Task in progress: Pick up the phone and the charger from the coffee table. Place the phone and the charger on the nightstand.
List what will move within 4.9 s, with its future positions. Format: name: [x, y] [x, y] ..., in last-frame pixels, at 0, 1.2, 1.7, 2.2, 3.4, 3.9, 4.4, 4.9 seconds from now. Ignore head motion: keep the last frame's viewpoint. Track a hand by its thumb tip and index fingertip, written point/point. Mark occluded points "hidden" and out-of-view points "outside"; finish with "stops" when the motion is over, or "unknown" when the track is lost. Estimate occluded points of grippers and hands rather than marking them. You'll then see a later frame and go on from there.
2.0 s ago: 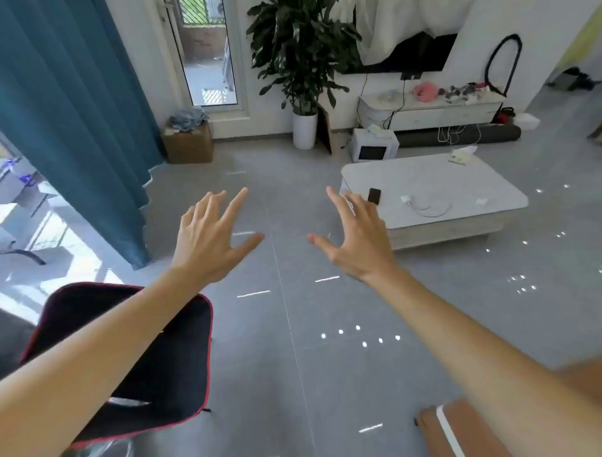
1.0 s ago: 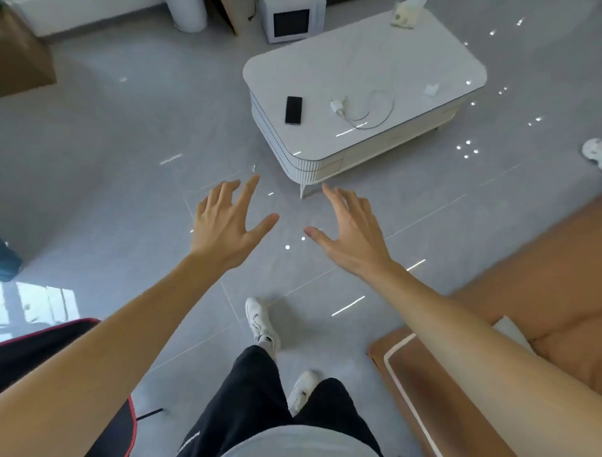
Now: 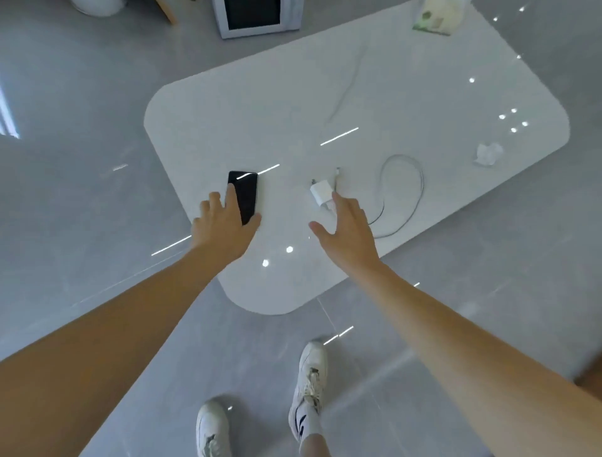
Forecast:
black smartphone: [244, 193] [257, 210] [269, 249] hidden hidden outside outside outside
white charger with cable: [322, 192] [326, 195] [405, 278] hidden hidden hidden outside outside
left hand: [259, 215]/[230, 186] [278, 200]/[253, 190] [318, 227]/[273, 207] unknown
right hand: [315, 223]/[336, 195] [314, 200]/[333, 196] [377, 268]/[399, 272] unknown

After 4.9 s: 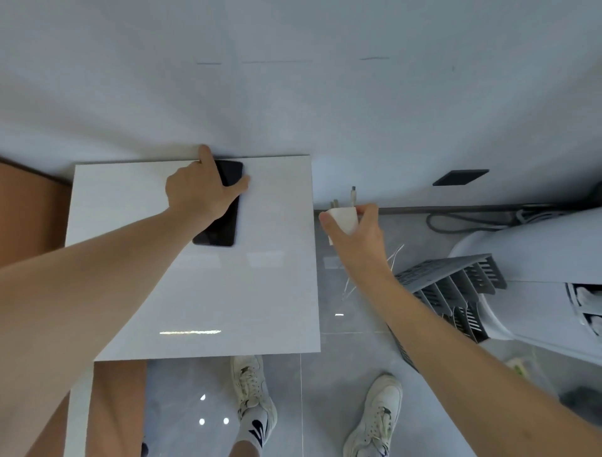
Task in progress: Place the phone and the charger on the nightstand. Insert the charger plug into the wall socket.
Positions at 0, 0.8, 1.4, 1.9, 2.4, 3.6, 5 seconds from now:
black smartphone: [222, 204] [225, 186] [226, 197] stops
white charger with cable: [342, 221] [368, 225] [399, 247] [439, 227] [447, 222] [450, 215] [460, 194]
left hand: [245, 176]/[197, 153] [245, 199]/[215, 189] [317, 218]/[314, 214] [356, 186]/[348, 182] [402, 201]/[396, 209] [398, 206]/[396, 212] [383, 192]/[382, 202]
right hand: [323, 212]/[349, 212] [349, 216]/[368, 213] [386, 239]/[391, 234] [424, 226]/[426, 218] [428, 229]/[430, 220] [438, 209]/[441, 203] [448, 182]/[456, 182]

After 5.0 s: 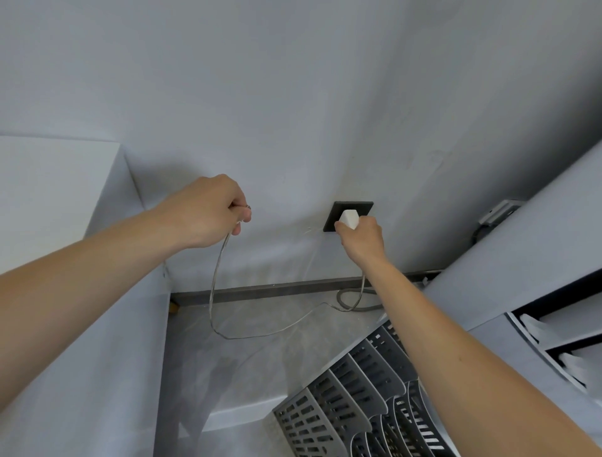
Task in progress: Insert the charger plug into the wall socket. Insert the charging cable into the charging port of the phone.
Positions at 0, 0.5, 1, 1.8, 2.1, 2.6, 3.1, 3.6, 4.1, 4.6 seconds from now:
white charger with cable: [349, 220] [348, 215] [349, 220] [339, 238] [321, 252] [310, 264] [303, 276] [304, 274] [303, 275] [299, 274]
left hand: [246, 208]/[247, 222] [245, 207]/[245, 224] [256, 202]/[257, 215] outside outside outside outside outside outside outside
right hand: [337, 221]/[347, 225] [335, 219]/[344, 224] [344, 228]/[370, 213] [179, 256]/[159, 276] [69, 272]/[42, 294] outside outside outside outside outside

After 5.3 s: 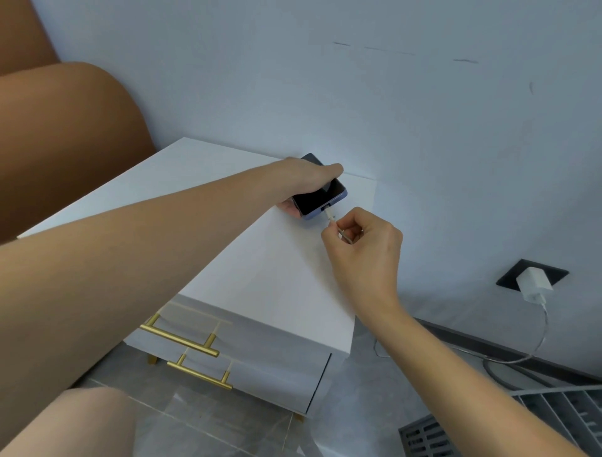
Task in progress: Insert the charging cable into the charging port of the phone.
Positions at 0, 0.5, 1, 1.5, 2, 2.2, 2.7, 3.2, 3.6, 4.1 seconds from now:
black smartphone: [316, 189] [315, 187] [315, 211] [317, 215] stops
white charger with cable: [534, 285] [534, 284] [534, 282] [534, 279] [522, 273] stops
left hand: [336, 175]/[315, 191] [342, 175]/[301, 179] [341, 208]/[303, 201] [307, 197]/[289, 179] [288, 222]/[286, 199] [289, 225]/[287, 201] stops
right hand: [336, 231]/[340, 244] [337, 232]/[337, 243] [317, 253]/[330, 269] [307, 259]/[330, 273] [344, 239]/[351, 213] [345, 238]/[348, 213] stops

